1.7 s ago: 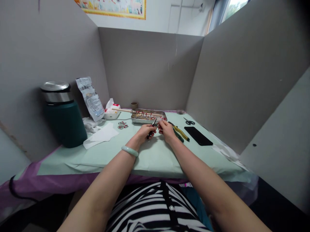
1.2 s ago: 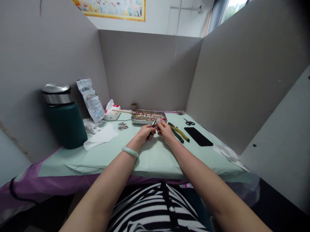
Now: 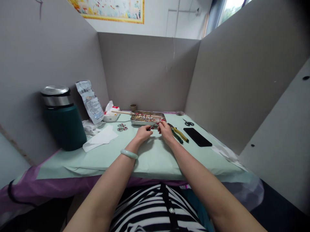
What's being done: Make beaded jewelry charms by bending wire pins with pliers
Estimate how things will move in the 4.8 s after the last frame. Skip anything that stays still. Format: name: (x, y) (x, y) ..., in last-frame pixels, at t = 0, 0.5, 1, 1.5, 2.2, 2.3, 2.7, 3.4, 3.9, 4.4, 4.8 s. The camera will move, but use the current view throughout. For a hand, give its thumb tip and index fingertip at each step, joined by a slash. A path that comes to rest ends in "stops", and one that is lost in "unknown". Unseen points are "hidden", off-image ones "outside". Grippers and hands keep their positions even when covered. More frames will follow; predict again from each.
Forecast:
beaded wire charm piece: (159, 122) (159, 122) (158, 124) (157, 125) (158, 124) (157, 124) (157, 125) (155, 127) (151, 130) stops
right hand: (159, 123)/(157, 124) (158, 123)/(157, 126) (157, 123)/(157, 128) (157, 123)/(157, 128) (158, 123)/(157, 126) (158, 123)/(157, 127) (157, 124)/(157, 127) (157, 126)/(155, 129) (153, 130)/(151, 132) stops

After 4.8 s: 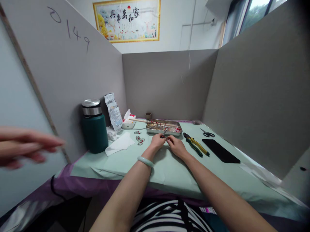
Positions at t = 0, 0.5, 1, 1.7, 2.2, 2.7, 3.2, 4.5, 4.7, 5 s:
small black-handled pliers: (163, 135) (163, 134) (162, 134) (160, 133) (162, 133) (160, 131) (165, 134) (183, 135) (180, 137) (180, 137)
right hand: (168, 140)/(166, 140) (168, 139)/(166, 142) (168, 139)/(166, 141) (167, 139)/(166, 143) (166, 139)/(165, 145) (164, 141)/(165, 145) (167, 140)/(164, 134) (187, 129)/(184, 131) (184, 129)/(180, 132) (181, 130)/(179, 131)

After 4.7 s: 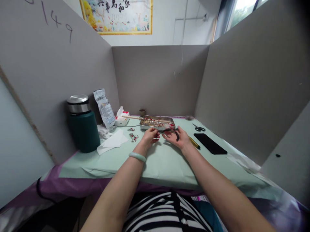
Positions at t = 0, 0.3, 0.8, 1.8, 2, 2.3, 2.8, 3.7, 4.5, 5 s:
small black-handled pliers: (173, 132) (173, 132) (172, 131) (167, 132) (166, 132) (165, 138) (167, 141) stops
beaded wire charm piece: (158, 132) (157, 132) (156, 131) hidden hidden hidden (154, 126) (159, 125) stops
silver charm with red beads: (132, 130) (132, 130) (132, 130) hidden hidden hidden (152, 126) (157, 125) stops
left hand: (159, 131)/(158, 131) (159, 130)/(158, 132) (156, 132)/(159, 132) (135, 131)/(135, 129) unknown
right hand: (177, 125)/(173, 127) (174, 126)/(172, 127) (170, 128)/(168, 128) (166, 136)/(164, 132) (165, 136)/(164, 133) (163, 138)/(165, 138) (154, 126)/(154, 128) (159, 126)/(159, 126) (161, 126)/(161, 126) (161, 126)/(161, 126)

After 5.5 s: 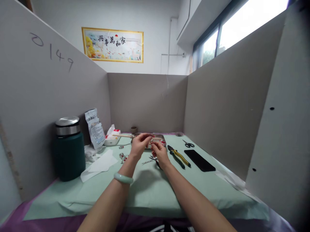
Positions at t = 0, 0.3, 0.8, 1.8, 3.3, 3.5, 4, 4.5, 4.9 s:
silver charm with red beads: (153, 135) (158, 123) (154, 127) (147, 145) (124, 147) (124, 148) (123, 152) stops
left hand: (152, 136)/(152, 135) (157, 125)/(158, 125) (151, 129)/(152, 127) (150, 145)/(149, 145) (127, 148)/(125, 150) (131, 150)/(131, 151) (146, 161)/(147, 162) (152, 151)/(152, 152) (152, 150)/(152, 153)
right hand: (152, 144)/(151, 143) (150, 145)/(150, 146) (154, 140)/(152, 138) (150, 145)/(150, 147) (151, 148)/(150, 150) (156, 144)/(154, 147) (155, 161)/(158, 158) (154, 147)/(153, 148) (151, 147)/(151, 149)

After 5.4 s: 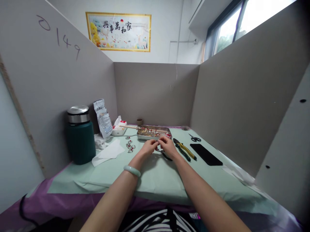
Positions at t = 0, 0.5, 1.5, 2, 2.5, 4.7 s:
small black-handled pliers: (165, 155) (165, 155) (164, 151) (170, 143) (160, 146) (164, 146)
beaded wire charm piece: (158, 140) (158, 140) (154, 139) (150, 135) (152, 133) (157, 141)
left hand: (158, 143)/(158, 147) (157, 142)/(158, 144) (154, 140)/(155, 140) (150, 135)/(149, 135) (149, 132)/(151, 132) (133, 135)/(130, 134)
right hand: (158, 140)/(159, 142) (158, 140)/(159, 142) (164, 151)/(164, 151) (172, 135)/(162, 139) (160, 143)/(156, 144) (163, 147)/(163, 150)

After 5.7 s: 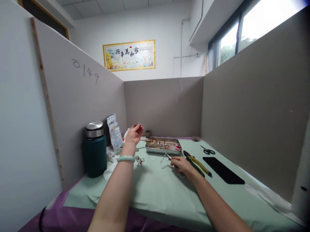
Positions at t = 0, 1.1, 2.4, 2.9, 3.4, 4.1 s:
silver charm with red beads: (137, 125) (148, 133) (133, 122) (132, 112) (132, 116) (135, 121)
left hand: (139, 125)/(137, 124) (147, 134)/(144, 134) (134, 122)/(135, 124) (131, 113)/(132, 116) (130, 117)/(132, 119) (130, 122)/(132, 123)

